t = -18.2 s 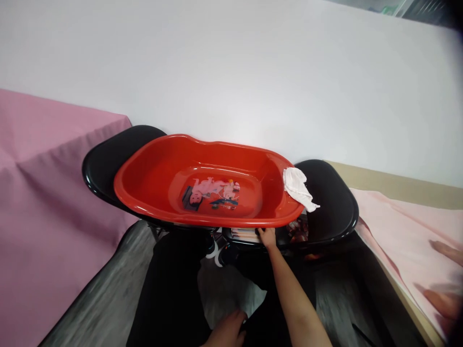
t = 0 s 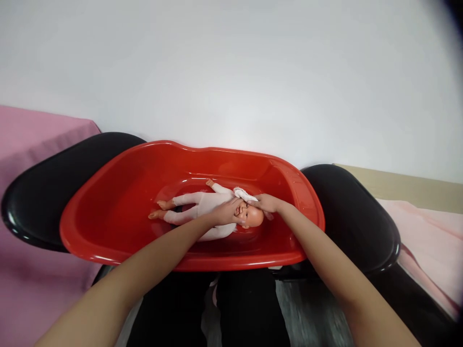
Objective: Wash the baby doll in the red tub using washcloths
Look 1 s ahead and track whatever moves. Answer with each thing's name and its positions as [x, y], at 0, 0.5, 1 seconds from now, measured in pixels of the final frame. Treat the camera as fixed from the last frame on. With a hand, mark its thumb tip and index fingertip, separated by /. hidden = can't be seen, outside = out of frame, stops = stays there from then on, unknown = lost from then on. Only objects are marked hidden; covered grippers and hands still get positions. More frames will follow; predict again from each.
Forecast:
white washcloth: [250, 199] [260, 199] [247, 195]
right hand: [245, 202]/[249, 209] [250, 193]/[253, 203] [247, 202]/[249, 207]

